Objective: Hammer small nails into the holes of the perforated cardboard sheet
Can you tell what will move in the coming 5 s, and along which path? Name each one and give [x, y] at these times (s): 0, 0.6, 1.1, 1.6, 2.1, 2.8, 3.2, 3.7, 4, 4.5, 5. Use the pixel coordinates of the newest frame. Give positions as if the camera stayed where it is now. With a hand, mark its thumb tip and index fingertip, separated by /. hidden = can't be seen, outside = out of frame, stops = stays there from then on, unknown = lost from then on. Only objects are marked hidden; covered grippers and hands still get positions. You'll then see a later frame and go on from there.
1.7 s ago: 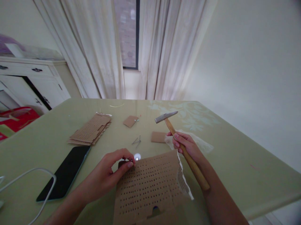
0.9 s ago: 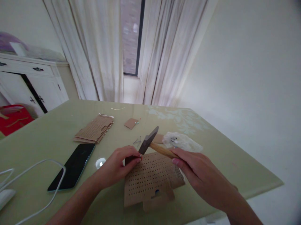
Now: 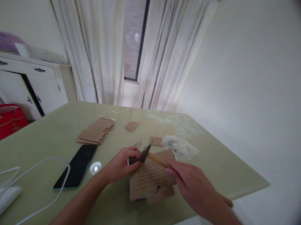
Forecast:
wooden-handled hammer: [166, 164] [167, 161] [180, 138] [176, 142] [175, 143] [174, 144] [174, 144] [174, 144] [174, 144] [174, 144] [171, 156]
small nail: hidden hidden hidden hidden [126, 148] [125, 143] [142, 158] [143, 161] [143, 161] [143, 161] [144, 158]
left hand: [142, 162]/[141, 166] [144, 170]/[144, 159] [135, 149]/[139, 146] [131, 152]/[134, 149] [124, 149]/[125, 150] [128, 144]/[128, 143] [138, 154]/[141, 158] [139, 157]/[142, 161] [140, 156]/[142, 161] [141, 157]/[143, 161] [143, 158]/[143, 162]
right hand: [170, 168]/[166, 167] [169, 167]/[167, 172] [176, 132]/[171, 132] [174, 136]/[169, 136] [173, 137]/[168, 136] [172, 137]/[166, 136] [172, 137]/[167, 137] [171, 137]/[166, 137] [171, 138]/[166, 137] [171, 137]/[166, 137] [176, 160]/[172, 162]

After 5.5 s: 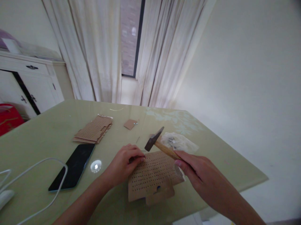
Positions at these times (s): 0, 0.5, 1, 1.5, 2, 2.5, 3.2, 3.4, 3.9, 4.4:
wooden-handled hammer: [173, 154] [169, 160] [169, 163] [183, 140] [176, 140] [175, 141] [175, 142] [175, 142] [178, 140] [175, 153]
small nail: hidden hidden hidden hidden [126, 149] [139, 156] [144, 159] [144, 159] [145, 157] [146, 156]
left hand: [144, 157]/[145, 161] [144, 160]/[144, 164] [147, 169]/[147, 157] [134, 148]/[137, 141] [125, 147]/[124, 151] [135, 153]/[138, 154] [140, 156]/[144, 160] [140, 157]/[143, 160] [144, 156]/[145, 159] [144, 157]/[146, 162]
right hand: [175, 161]/[169, 158] [173, 167]/[169, 170] [171, 170]/[168, 173] [178, 135]/[176, 138] [173, 133]/[168, 132] [172, 133]/[167, 132] [171, 134]/[166, 133] [171, 134]/[166, 133] [175, 135]/[170, 135] [177, 159]/[171, 162]

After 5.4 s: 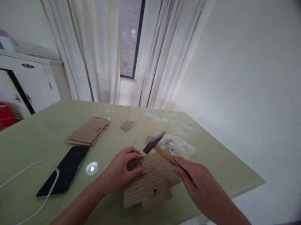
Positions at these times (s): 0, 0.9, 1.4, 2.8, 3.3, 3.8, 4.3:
wooden-handled hammer: [172, 160] [176, 139] [171, 144] [170, 146] [171, 145] [172, 157] [174, 159]
small nail: [138, 153] [138, 153] [135, 157] [143, 160] stops
left hand: [145, 169]/[145, 161] [129, 146]/[134, 146] [133, 160]/[135, 161] [140, 160]/[142, 161] [141, 161]/[143, 163] [143, 162]/[144, 164] [144, 162]/[145, 164]
right hand: [173, 168]/[168, 169] [171, 133]/[166, 133] [167, 138]/[163, 138] [167, 138]/[162, 139] [167, 138]/[163, 138] [176, 162]/[171, 164] [176, 166]/[173, 171]

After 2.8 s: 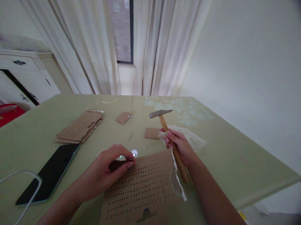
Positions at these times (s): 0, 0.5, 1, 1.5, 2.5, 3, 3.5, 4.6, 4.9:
wooden-handled hammer: [171, 141] [172, 139] [168, 163] [171, 166] [168, 170] [179, 142] [172, 141] [170, 143] [170, 143]
small nail: [131, 136] [131, 136] [131, 136] [131, 136] [131, 136] [131, 136] [131, 136] [115, 136] [138, 163]
left hand: [130, 161]/[133, 163] [132, 163]/[134, 165] [133, 164]/[136, 166] [136, 164]/[137, 166] [139, 180]/[141, 158] [122, 146]/[129, 139] [129, 148]/[133, 144] [119, 139]/[119, 139] [131, 159]/[135, 161]
right hand: [166, 132]/[162, 131] [167, 132]/[162, 131] [173, 172]/[167, 172] [174, 178]/[171, 183] [170, 181]/[165, 181] [173, 137]/[170, 142] [167, 132]/[161, 131] [164, 134]/[159, 134] [164, 133]/[159, 133]

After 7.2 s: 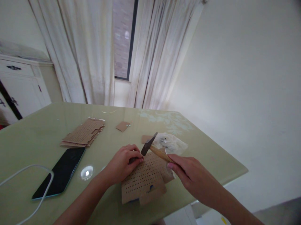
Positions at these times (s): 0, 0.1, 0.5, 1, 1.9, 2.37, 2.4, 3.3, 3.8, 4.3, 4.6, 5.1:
wooden-handled hammer: [167, 158] [171, 154] [167, 158] stops

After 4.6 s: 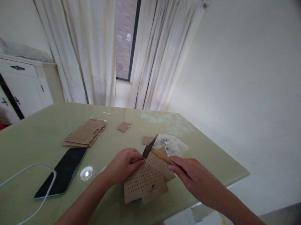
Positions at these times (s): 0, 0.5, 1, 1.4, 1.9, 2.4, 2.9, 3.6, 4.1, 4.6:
wooden-handled hammer: [168, 159] [168, 159] [172, 158] [169, 155] [162, 157] [164, 156] [167, 156] [164, 156] [165, 160] [163, 160]
left hand: [144, 160]/[143, 165] [144, 161]/[143, 165] [142, 158]/[142, 161] [141, 157]/[140, 161] [141, 158]/[139, 162] [142, 158]/[141, 162] [142, 157]/[142, 159] [141, 157]/[141, 161] [138, 152]/[142, 151] [134, 148]/[137, 150]
right hand: [169, 165]/[169, 171] [169, 165]/[169, 171] [173, 164]/[170, 167] [170, 160]/[168, 163] [165, 163]/[162, 164] [166, 160]/[165, 165] [167, 159]/[165, 163] [167, 160]/[166, 165] [166, 163]/[164, 166] [164, 165]/[163, 170]

